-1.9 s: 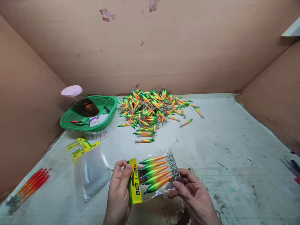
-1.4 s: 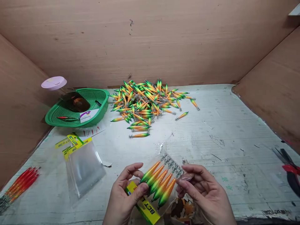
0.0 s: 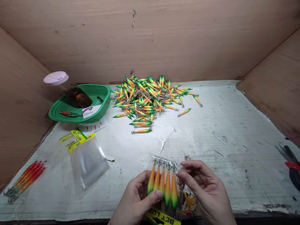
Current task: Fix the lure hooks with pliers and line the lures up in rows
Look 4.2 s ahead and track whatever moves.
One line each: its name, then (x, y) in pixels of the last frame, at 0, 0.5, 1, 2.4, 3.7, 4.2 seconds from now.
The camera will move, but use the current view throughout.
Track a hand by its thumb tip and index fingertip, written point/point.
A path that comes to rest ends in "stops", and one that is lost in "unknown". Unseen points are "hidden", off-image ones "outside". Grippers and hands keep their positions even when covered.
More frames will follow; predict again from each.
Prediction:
clear lure packet with yellow header: (163, 190) (163, 189) (165, 179) (159, 185) (156, 179) (156, 182)
green and orange squid lure: (174, 192) (172, 189) (172, 179) (161, 197) (157, 190) (157, 195)
left hand: (164, 191)/(163, 177) (163, 185)/(162, 174) (177, 210)/(163, 164) (157, 171)/(157, 173) (155, 171)/(153, 168) (153, 172)/(150, 168)
right hand: (182, 171)/(182, 166) (181, 166)/(177, 166) (179, 159)/(180, 164) (184, 166)/(183, 174) (190, 164)/(188, 171) (187, 172)/(186, 176)

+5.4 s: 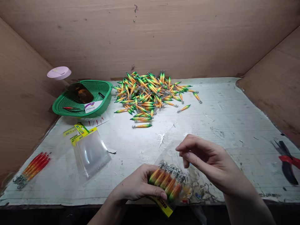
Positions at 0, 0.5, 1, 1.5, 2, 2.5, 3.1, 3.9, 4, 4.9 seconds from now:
clear lure packet with yellow header: (166, 186) (168, 185) (166, 188) (165, 189) (168, 182) (171, 182) (168, 178) (165, 176) (164, 168) (164, 169)
green and orange squid lure: (176, 191) (177, 189) (177, 189) (176, 188) (178, 183) (178, 181) (177, 178) (174, 172) (173, 165) (174, 166)
left hand: (172, 203)/(173, 189) (172, 201)/(173, 190) (175, 206)/(176, 183) (168, 179)/(171, 184) (167, 180)/(169, 186) (168, 181)/(172, 189) (169, 179)/(174, 179) (161, 166)/(169, 164) (163, 165)/(169, 159) (171, 173)/(169, 160)
right hand: (184, 152)/(178, 154) (182, 167)/(180, 165) (181, 159)/(182, 167) (180, 162)/(183, 169) (182, 176)/(181, 184) (184, 179)/(182, 186) (190, 159)/(194, 143) (180, 169)/(185, 177) (176, 171)/(173, 166) (172, 170)/(162, 164)

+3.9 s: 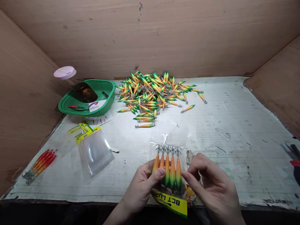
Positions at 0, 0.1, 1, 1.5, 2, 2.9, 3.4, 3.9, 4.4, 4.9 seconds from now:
clear lure packet with yellow header: (169, 177) (168, 169) (168, 170) (161, 170) (161, 173) (166, 175) (164, 174) (161, 170) (163, 173) (163, 173)
green and orange squid lure: (179, 174) (177, 166) (179, 167) (166, 163) (166, 159) (173, 163) (168, 159) (164, 150) (173, 159) (172, 157)
left hand: (165, 167)/(173, 165) (167, 166)/(172, 160) (175, 175)/(172, 161) (166, 164)/(164, 157) (173, 169)/(171, 164) (177, 173)/(171, 166) (170, 164)/(169, 160) (171, 164)/(167, 161) (175, 175)/(168, 173) (172, 171)/(167, 163)
right hand: (184, 171)/(190, 179) (180, 173)/(177, 168) (176, 171)/(166, 165) (172, 176)/(172, 182) (170, 173)/(175, 188) (174, 170)/(180, 147) (173, 172)/(178, 184) (175, 171)/(174, 173) (172, 153)/(171, 153) (171, 151)/(172, 151)

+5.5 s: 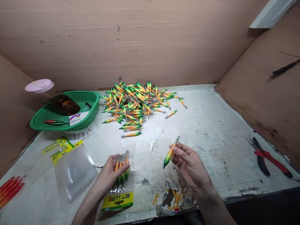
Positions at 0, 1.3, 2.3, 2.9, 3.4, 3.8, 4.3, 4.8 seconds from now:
green and orange squid lure: (169, 156) (155, 172) (150, 174) (152, 173) (149, 175) (148, 176) (146, 177) (145, 176)
red and black pliers: (262, 154) (264, 152) (180, 187) (183, 187) (182, 191) (181, 186) (182, 184) (177, 185)
left hand: (127, 160)/(121, 156) (160, 176)/(164, 176) (153, 176)/(157, 165) (148, 180)/(156, 166) (150, 178)/(157, 171) unknown
right hand: (173, 148)/(173, 148) (244, 149)/(246, 151) (183, 196)/(183, 202) (186, 197)/(186, 203) (183, 198)/(187, 208) (181, 193)/(180, 202) (182, 193)/(182, 200) (177, 193)/(183, 204)

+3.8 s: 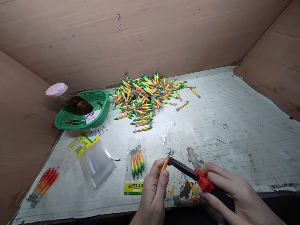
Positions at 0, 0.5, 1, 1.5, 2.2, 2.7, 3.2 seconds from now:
red and black pliers: (203, 181) (204, 179) (198, 179) (196, 181) (194, 183) (193, 184) (188, 185)
right hand: (201, 187)/(201, 196) (202, 187)/(203, 194) (197, 187)/(204, 198) (194, 189)/(199, 198) (192, 190)/(196, 198) (190, 191)/(194, 200) (186, 190)/(188, 199)

